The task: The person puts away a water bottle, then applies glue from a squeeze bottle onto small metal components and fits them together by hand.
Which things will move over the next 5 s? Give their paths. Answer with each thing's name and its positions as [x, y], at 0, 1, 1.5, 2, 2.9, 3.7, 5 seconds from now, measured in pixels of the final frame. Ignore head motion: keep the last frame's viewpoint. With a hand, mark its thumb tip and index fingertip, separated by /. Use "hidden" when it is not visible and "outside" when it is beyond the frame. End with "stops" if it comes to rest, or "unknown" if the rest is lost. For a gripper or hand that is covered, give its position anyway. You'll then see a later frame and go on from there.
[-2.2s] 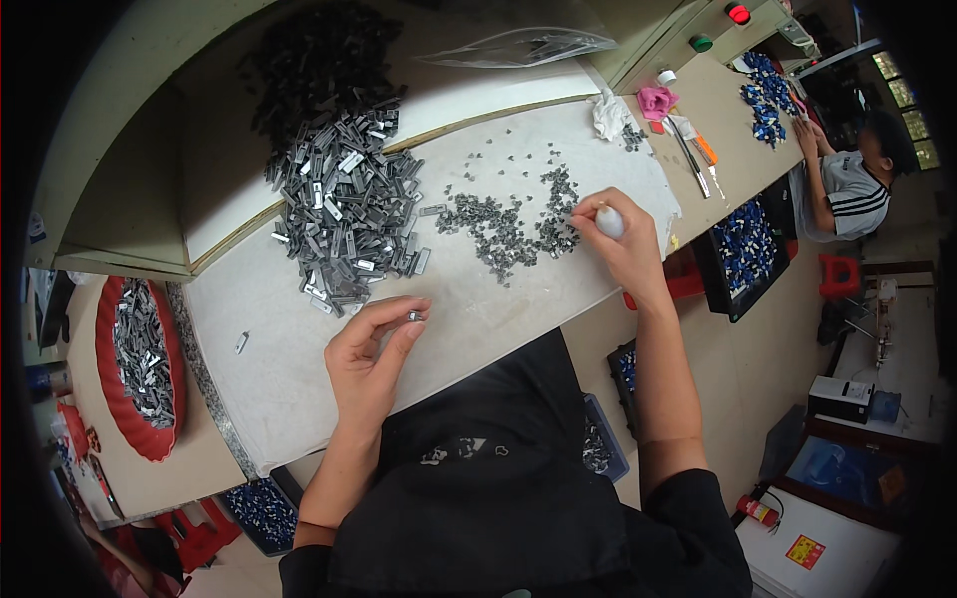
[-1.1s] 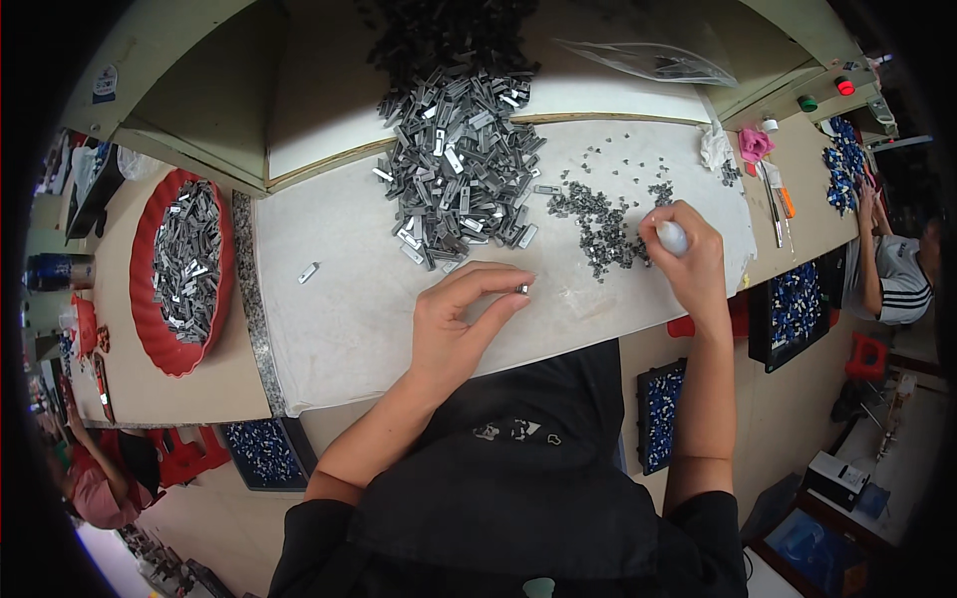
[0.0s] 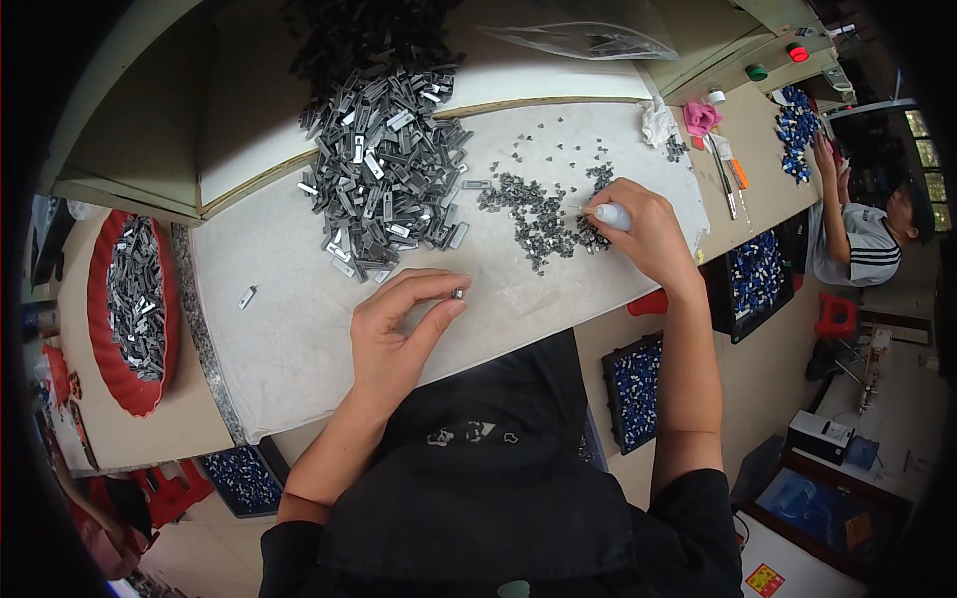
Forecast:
translucent glue squeeze bottle: [612, 215] [616, 214] [614, 217] [609, 219] [595, 217] [593, 264] [528, 298]
tiny gray metal fitting: hidden hidden hidden hidden hidden [539, 268] [477, 290]
right hand: [599, 219]/[601, 207] [605, 223]/[606, 203] [602, 225]/[603, 208] [596, 231]/[593, 213] [592, 229]/[586, 210] [553, 266]/[556, 251] [491, 308]/[489, 286]

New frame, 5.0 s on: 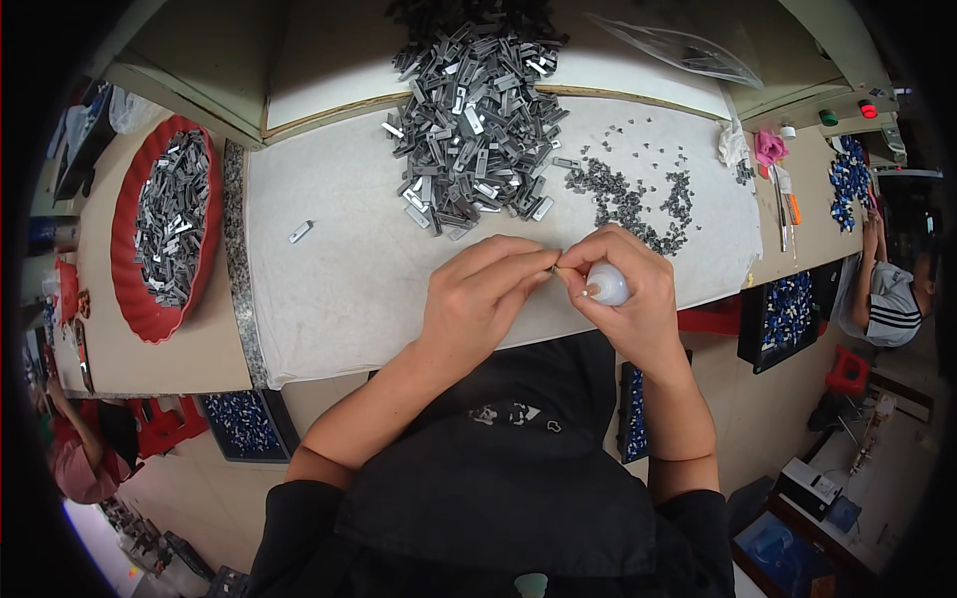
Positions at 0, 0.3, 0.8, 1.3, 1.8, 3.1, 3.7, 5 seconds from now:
translucent glue squeeze bottle: [606, 284] [622, 286] [608, 282] [609, 279] [597, 287] [592, 285] [619, 286] [639, 293]
left hand: [536, 276]/[547, 257] [536, 270]/[548, 253] [531, 271]/[544, 255] [534, 274]/[547, 258] [531, 280]/[540, 262] [518, 274]/[534, 261] [529, 273]/[540, 248] [356, 259]/[366, 234]
right hand: [566, 287]/[572, 264] [570, 272]/[576, 260] [557, 274]/[560, 266] [559, 272]/[561, 267] [547, 277]/[552, 275] [543, 276]/[549, 276] [566, 272]/[572, 266] [589, 282]/[602, 267]

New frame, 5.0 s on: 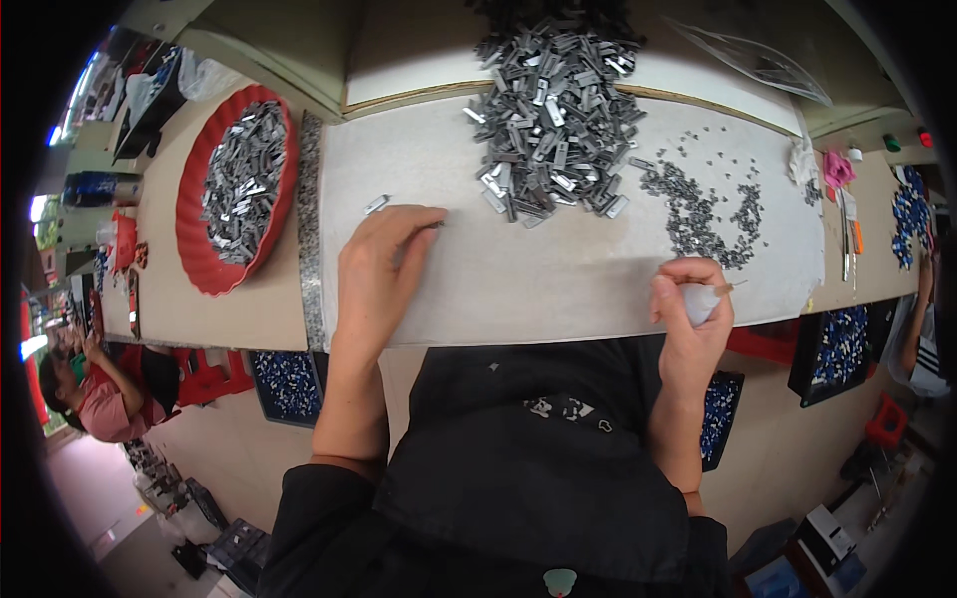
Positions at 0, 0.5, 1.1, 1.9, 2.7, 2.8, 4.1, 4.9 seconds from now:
translucent glue squeeze bottle: [700, 300] [701, 311] [692, 309] [732, 354] [688, 366] [688, 366] [685, 366] [776, 291]
rectangular silver metal piece: hidden hidden [638, 284] [606, 269] hidden hidden [611, 273] [596, 265]
left hand: [426, 237]/[438, 213] [493, 220]/[492, 208] [630, 300]/[642, 276] [599, 280]/[609, 257] unknown
right hand: [652, 284]/[666, 270] [658, 292]/[671, 283] [655, 295]/[663, 281] [703, 371]/[749, 339] [637, 385]/[704, 354] [635, 385]/[703, 355] [634, 387]/[700, 353] [752, 281]/[773, 266]

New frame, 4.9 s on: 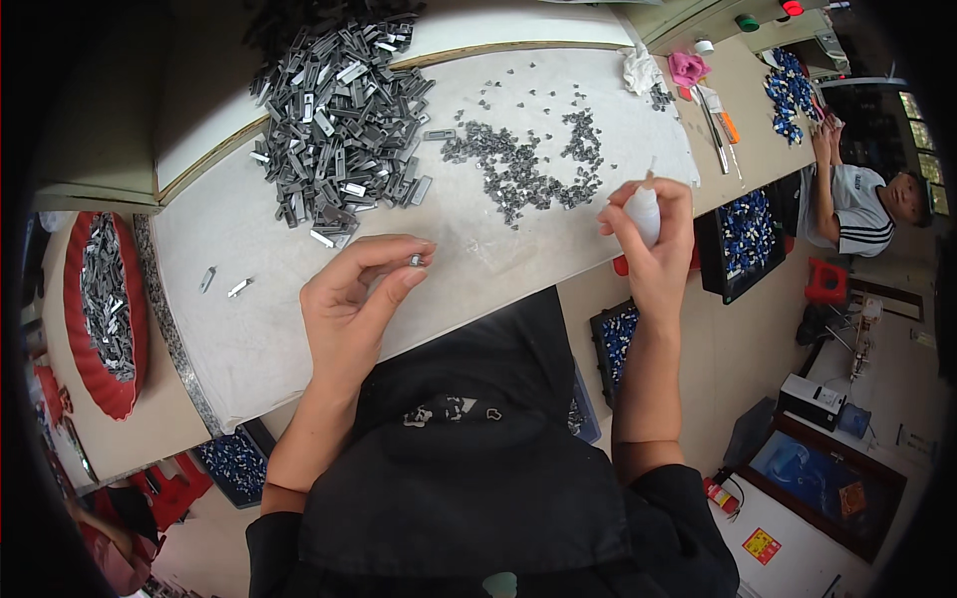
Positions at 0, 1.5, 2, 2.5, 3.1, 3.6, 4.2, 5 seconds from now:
translucent glue squeeze bottle: [643, 212] [573, 171] [561, 164] [559, 193] [511, 262] [504, 263] [494, 275] [509, 257]
rectangular silver metal piece: [416, 260] hidden [427, 269] [430, 265] [444, 262] stops
right hand: [611, 211]/[630, 187] [561, 181]/[568, 169] [552, 173]/[558, 156] [531, 193]/[532, 187] [472, 273]/[468, 254] [475, 275]/[470, 251] [468, 279]/[465, 258] [457, 264]/[456, 257]

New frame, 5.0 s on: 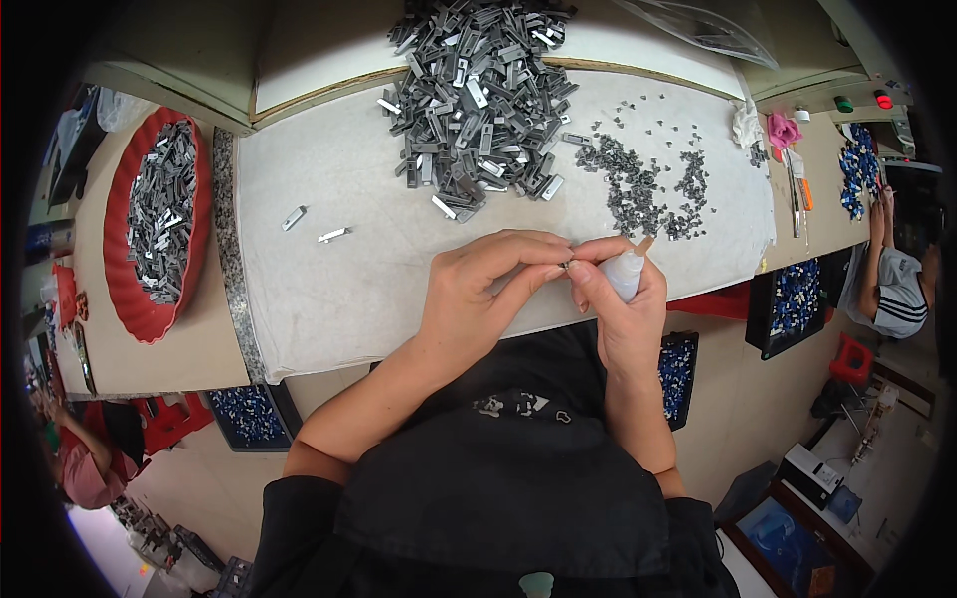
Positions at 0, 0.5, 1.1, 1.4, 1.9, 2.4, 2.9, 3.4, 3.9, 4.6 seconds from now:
translucent glue squeeze bottle: [624, 272] [624, 275] [618, 272] [622, 270] [617, 295] [611, 278] [599, 284] [561, 283] [608, 288] [606, 281]
rectangular silver metal piece: [565, 265] [564, 265] [559, 263] [561, 259] [564, 264] [561, 251] [554, 256] [527, 255] [563, 258] [559, 254]
left hand: [548, 268]/[557, 252] [544, 272]/[560, 255] [542, 270]/[557, 253] [545, 268]/[559, 250] [545, 268]/[559, 252] [544, 260]/[556, 245] [542, 266]/[544, 249] [511, 258]/[516, 245] [544, 260]/[549, 251] [542, 258]/[548, 246]
right hand: [574, 267]/[574, 260] [573, 268]/[575, 263] [570, 265]/[569, 263] [574, 262]/[573, 259] [568, 270]/[577, 265] [569, 260]/[577, 256] [562, 264]/[571, 260] [538, 273]/[555, 250] [568, 266]/[577, 260] [569, 262]/[577, 254]

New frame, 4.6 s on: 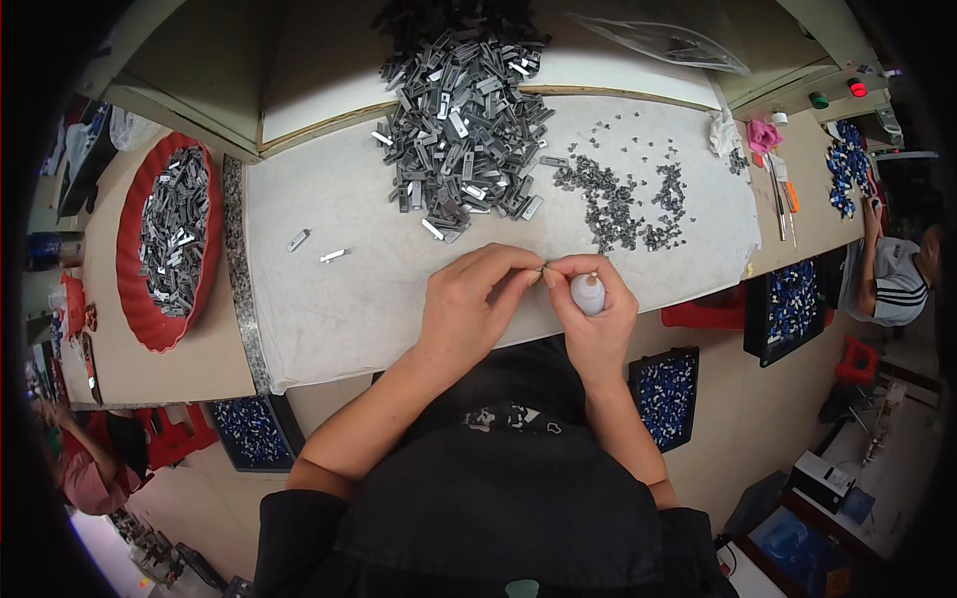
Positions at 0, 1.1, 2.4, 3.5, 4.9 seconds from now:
translucent glue squeeze bottle: [588, 293] [605, 285] [628, 267] [629, 261] [597, 294]
left hand: [525, 274]/[530, 262] [538, 281]/[542, 266] [562, 276]/[559, 269] [560, 274]/[566, 263] [527, 277]/[536, 256]
right hand: [551, 277]/[559, 269] [564, 278]/[565, 275] [591, 265]/[588, 262] [588, 258]/[591, 258] [547, 281]/[557, 275]

